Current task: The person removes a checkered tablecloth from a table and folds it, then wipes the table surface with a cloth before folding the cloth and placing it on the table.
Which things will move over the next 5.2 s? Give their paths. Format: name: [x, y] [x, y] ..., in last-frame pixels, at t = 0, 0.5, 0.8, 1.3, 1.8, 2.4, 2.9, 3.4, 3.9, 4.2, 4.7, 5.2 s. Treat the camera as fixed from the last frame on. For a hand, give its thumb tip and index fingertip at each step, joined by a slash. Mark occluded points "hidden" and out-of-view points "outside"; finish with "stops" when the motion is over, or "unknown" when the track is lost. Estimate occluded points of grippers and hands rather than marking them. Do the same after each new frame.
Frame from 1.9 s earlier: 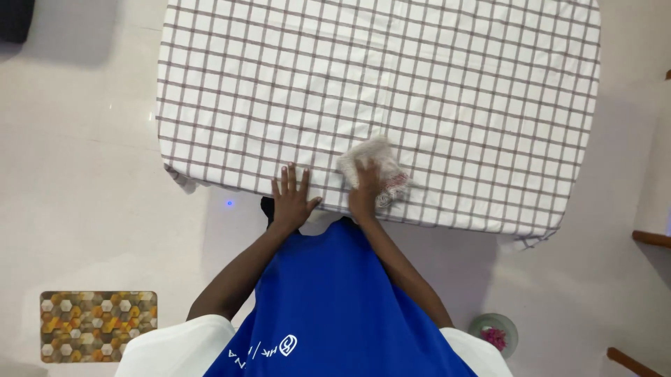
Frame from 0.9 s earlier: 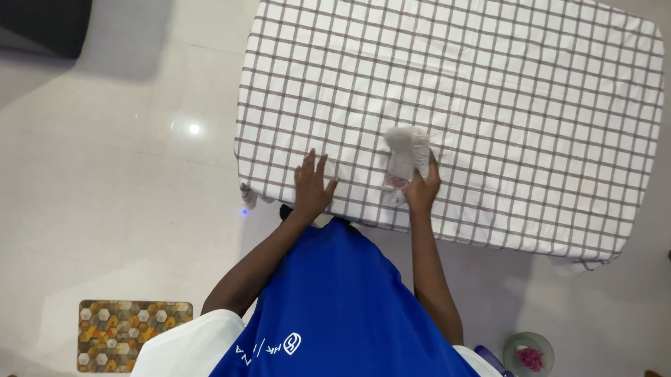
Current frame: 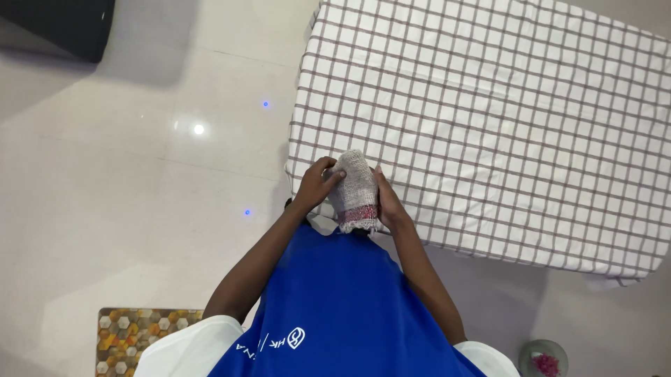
beige cleaning cloth with red stripe: [355, 192] [367, 184] [372, 184] [373, 167] [320, 175] [399, 181] [315, 152] [336, 150] [396, 172] [444, 187] [375, 182] [446, 170]
left hand: [344, 174]/[338, 167] [373, 169]/[366, 161] [365, 148]/[356, 137] [368, 170]/[372, 144] [298, 166]/[290, 151] [367, 177]/[377, 161] [296, 150]/[271, 121] [316, 126]/[295, 99] [381, 189]/[375, 158] [419, 186]/[425, 176] [349, 194]/[360, 182] [413, 178]/[431, 166]
right hand: [377, 168]/[361, 167] [380, 184]/[387, 167] [408, 174]/[411, 168] [372, 172]/[395, 155] [318, 174]/[312, 155] [381, 183]/[405, 170] [333, 150]/[345, 115] [354, 136]/[351, 137] [405, 172]/[424, 141] [454, 194]/[469, 185] [369, 215]/[366, 189] [447, 204]/[445, 178]

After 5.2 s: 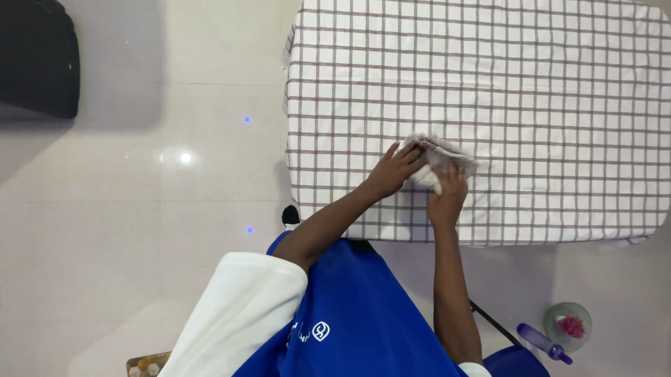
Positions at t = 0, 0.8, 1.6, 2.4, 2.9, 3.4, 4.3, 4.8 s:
beige cleaning cloth with red stripe: [434, 160] [408, 147] [324, 159] [494, 204] [349, 201] [433, 204] [503, 209] [545, 212]
left hand: [403, 171]/[419, 158] [384, 165]/[401, 150] [327, 197]/[325, 169] [473, 222]/[493, 211] [352, 233]/[345, 207] [425, 233]/[434, 208] [491, 241]/[499, 216] [537, 234]/[542, 210]
right hand: [438, 194]/[434, 168] [418, 179]/[410, 154] [345, 180]/[330, 167] [496, 234]/[505, 210] [371, 218]/[355, 205] [456, 232]/[441, 210] [519, 236]/[513, 217] [566, 231]/[552, 213]

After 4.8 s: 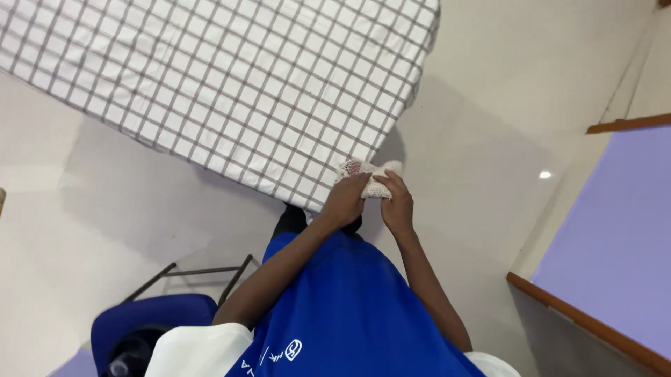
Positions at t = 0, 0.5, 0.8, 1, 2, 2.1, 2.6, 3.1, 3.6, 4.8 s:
beige cleaning cloth with red stripe: [371, 177] [281, 182] [319, 164] [257, 191] [202, 269] [208, 281] [238, 189] [227, 294] [211, 205] [219, 250]
left hand: [361, 201]/[368, 175] [295, 213]/[285, 187] [327, 190]/[326, 163] [268, 214]/[256, 191] [236, 283]/[209, 270] [247, 285]/[215, 279] [266, 198]/[245, 187] [254, 293]/[225, 291] [245, 216]/[218, 203] [243, 263]/[218, 253]
right hand: [390, 201]/[376, 178] [313, 190]/[290, 186] [343, 177]/[328, 158] [293, 204]/[267, 195] [234, 262]/[209, 268] [235, 266]/[212, 279] [271, 177]/[245, 184] [245, 266]/[228, 290] [242, 192]/[218, 197] [255, 244]/[225, 245]

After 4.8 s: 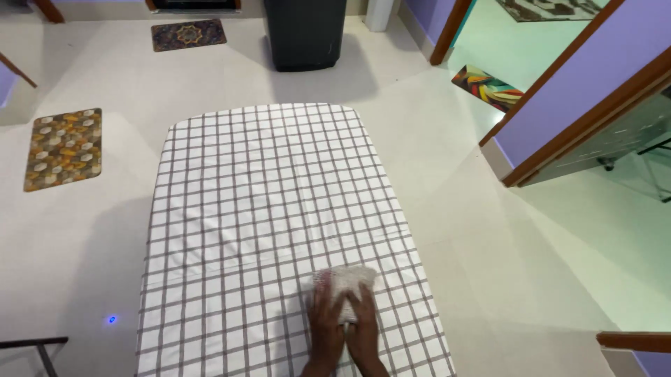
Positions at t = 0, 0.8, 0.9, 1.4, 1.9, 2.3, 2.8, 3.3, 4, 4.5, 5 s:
beige cleaning cloth with red stripe: [344, 289] [309, 260] [260, 258] [407, 254] [259, 231] [366, 203] [268, 247] [447, 299] [425, 291] [460, 336] [415, 313]
left hand: [337, 317]/[345, 292] [304, 277]/[305, 255] [266, 289]/[265, 260] [405, 281]/[410, 261] [274, 257]/[257, 234] [375, 228]/[373, 209] [281, 271]/[266, 251] [440, 324]/[455, 305] [422, 325]/[433, 298] [439, 372]/[453, 342] [419, 352]/[424, 323]
right hand: [355, 322]/[349, 294] [307, 286]/[308, 261] [273, 287]/[268, 263] [412, 285]/[413, 264] [273, 260]/[264, 238] [378, 229]/[376, 211] [277, 281]/[272, 256] [444, 333]/[451, 310] [447, 329]/[439, 304] outside/[460, 348] [439, 352]/[433, 324]

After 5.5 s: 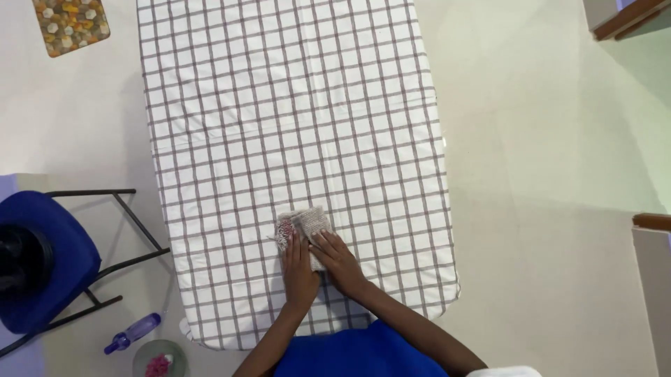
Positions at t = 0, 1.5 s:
beige cleaning cloth with red stripe: [304, 231] [314, 211]
left hand: [315, 263]/[313, 234] [314, 237]/[312, 209]
right hand: [332, 257]/[318, 241] [344, 239]/[320, 221]

